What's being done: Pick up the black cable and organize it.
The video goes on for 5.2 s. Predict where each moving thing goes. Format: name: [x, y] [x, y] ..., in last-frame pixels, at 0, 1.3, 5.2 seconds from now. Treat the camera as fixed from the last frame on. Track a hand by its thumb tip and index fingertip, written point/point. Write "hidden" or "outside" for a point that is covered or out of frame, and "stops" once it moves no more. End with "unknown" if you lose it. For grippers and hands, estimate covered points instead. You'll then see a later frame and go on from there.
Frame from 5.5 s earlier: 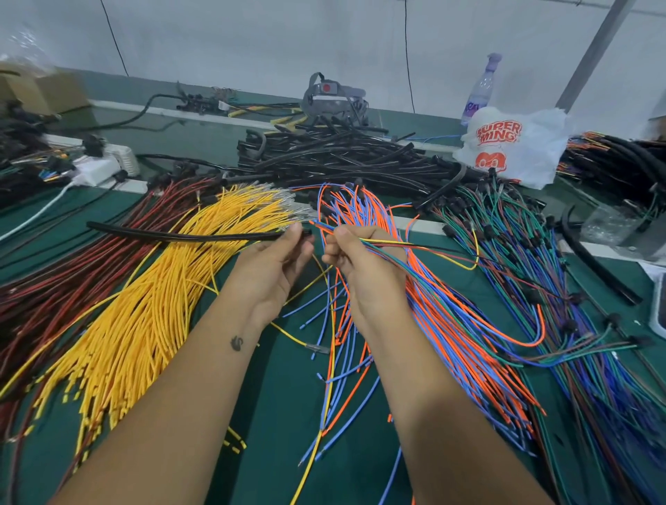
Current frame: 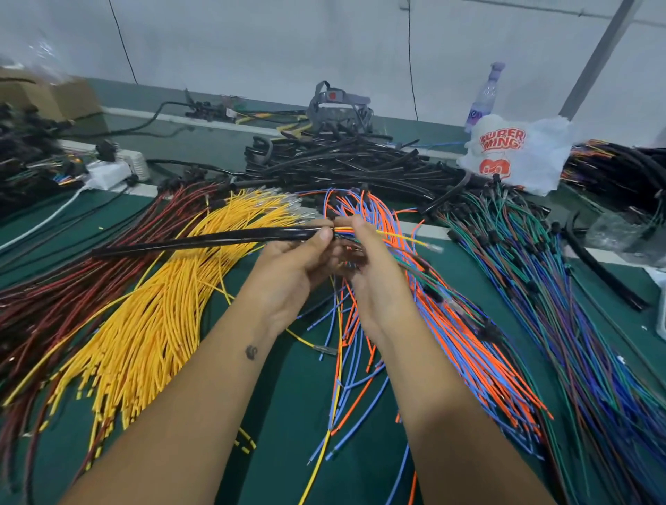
black cable sleeve: [208, 241] [209, 239] [305, 249]
bundle of multicolored wires: [366, 242] [349, 232] [293, 250]
left hand: [331, 234]/[338, 228] [327, 230]/[334, 234] [315, 257]/[281, 261]
right hand: [358, 215]/[347, 220] [358, 216]/[354, 221] [421, 215]/[380, 216]

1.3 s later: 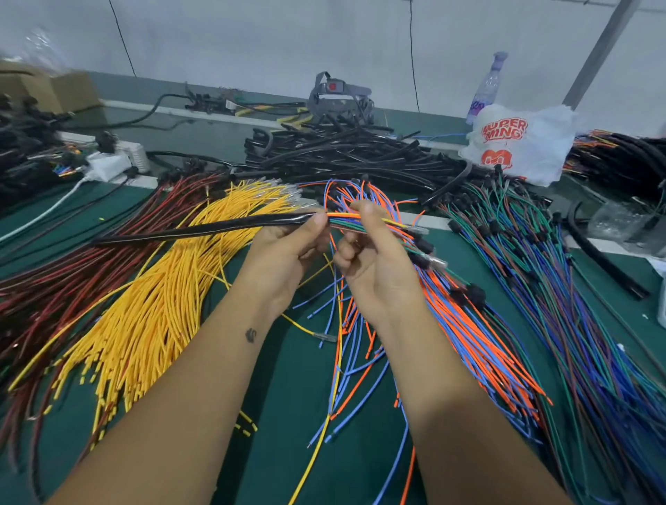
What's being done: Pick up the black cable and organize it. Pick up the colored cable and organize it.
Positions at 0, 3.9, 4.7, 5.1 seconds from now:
black cable sleeve: [208, 228] [305, 238] outside hidden
bundle of multicolored wires: [349, 221] [293, 239] outside hidden
left hand: [327, 219]/[334, 222] [315, 246]/[281, 251] outside [85, 220]/[97, 192]
right hand: [358, 204]/[353, 210] [421, 203]/[380, 205] [108, 199]/[67, 220] [236, 256]/[216, 261]

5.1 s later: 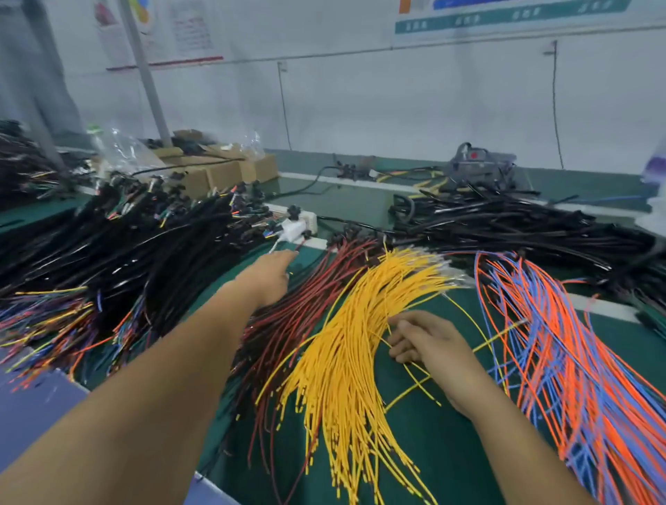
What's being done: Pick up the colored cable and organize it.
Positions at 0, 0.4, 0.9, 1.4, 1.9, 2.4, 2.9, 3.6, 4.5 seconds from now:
bundle of multicolored wires: hidden hidden hidden [561, 428] [506, 399] [508, 393] [493, 389] [490, 389] [524, 407]
left hand: [283, 275]/[291, 253] [266, 278]/[256, 277] [423, 246]/[426, 249] [412, 278]/[420, 293] [495, 301]/[507, 311] [526, 321]/[547, 324] [488, 306]/[513, 313] [462, 303]/[478, 313] [539, 327]/[556, 346]
right hand: [403, 324]/[387, 327] [415, 319]/[395, 322] [461, 272]/[435, 265] [582, 323]/[565, 330] [554, 325]/[538, 348] [527, 330]/[515, 351] [590, 349]/[613, 356] [503, 383]/[526, 393] [550, 298]/[546, 315]

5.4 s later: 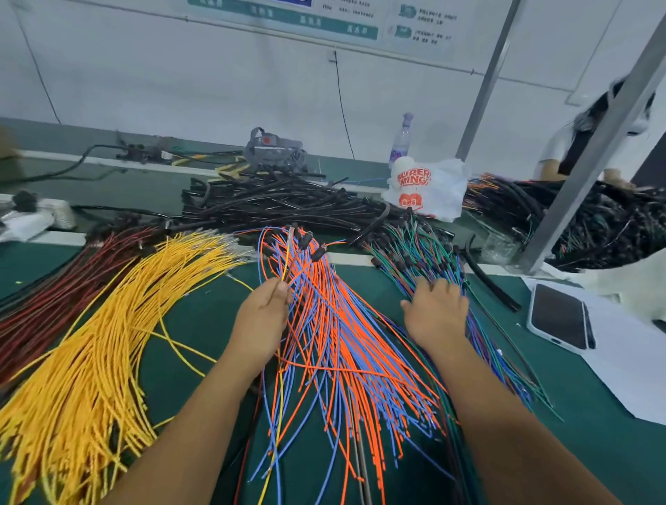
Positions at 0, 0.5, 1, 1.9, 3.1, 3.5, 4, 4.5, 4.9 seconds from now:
bundle of multicolored wires: [279, 349] [276, 355] [234, 358] [240, 352] [201, 303] [251, 328] [257, 339] [263, 350] [254, 341]
left hand: [282, 280]/[286, 305] [278, 281]/[285, 304] [240, 281]/[238, 290] [250, 281]/[252, 290] [222, 217]/[224, 213] [220, 239]/[240, 240] [238, 259]/[257, 262] [266, 266]/[280, 270] [265, 254]/[288, 263]
right hand: [403, 296]/[420, 282] [426, 291]/[426, 298] [491, 257]/[484, 257] [444, 280]/[455, 290] [342, 156]/[338, 162] [262, 261]/[263, 286] [264, 255]/[249, 280] [267, 263]/[276, 293] [254, 259]/[261, 282]

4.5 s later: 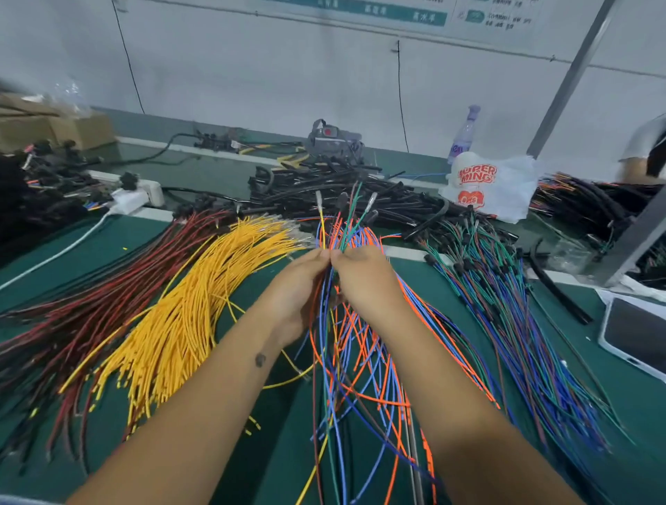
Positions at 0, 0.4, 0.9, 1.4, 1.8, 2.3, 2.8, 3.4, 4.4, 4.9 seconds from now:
bundle of multicolored wires: [325, 328] [318, 319] [306, 311] [315, 289] [415, 219] [461, 252] [463, 266] [461, 278] [471, 258] [453, 258]
left hand: [332, 252]/[346, 256] [333, 240]/[354, 251] [313, 218]/[324, 222] [359, 253]/[363, 277] [327, 279]/[318, 295] [283, 216]/[266, 182] [254, 185]/[223, 173] [326, 287]/[330, 285] [319, 284]/[322, 286] [274, 234]/[292, 231]
right hand: [332, 249]/[340, 277] [324, 244]/[329, 266] [296, 290]/[317, 315] [327, 263]/[326, 269] [418, 201]/[414, 216] [403, 231]/[390, 251] [406, 248]/[393, 270] [351, 261]/[350, 275] [333, 268]/[338, 280] [322, 273]/[324, 279]

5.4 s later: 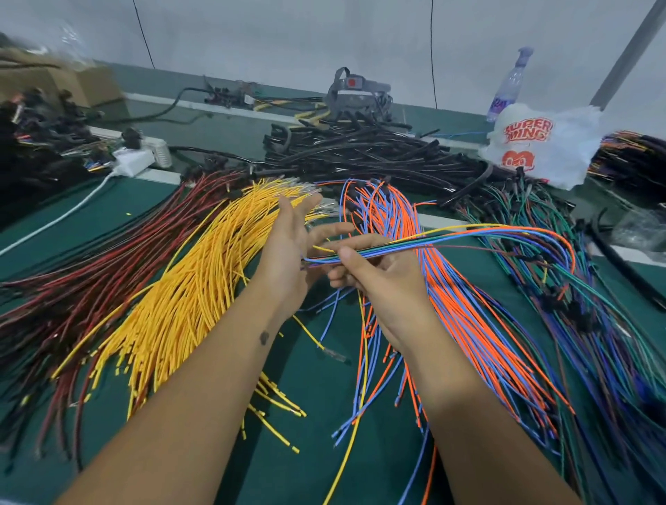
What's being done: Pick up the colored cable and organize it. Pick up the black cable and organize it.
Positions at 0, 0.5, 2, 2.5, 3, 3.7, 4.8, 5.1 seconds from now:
bundle of multicolored wires: [510, 231] [541, 230] hidden hidden [606, 251] [553, 233] stops
black cable sleeve: hidden hidden [485, 175] [487, 182] [462, 79] [268, 145] [237, 208] [226, 221]
left hand: [286, 191]/[330, 195] [338, 242]/[346, 240] [448, 204]/[458, 209] [446, 211]/[452, 210] [386, 162]/[402, 163] [315, 214]/[331, 218] [350, 218]/[354, 224] [344, 224]/[351, 228]
right hand: [338, 250]/[334, 250] [366, 242]/[364, 236] unknown

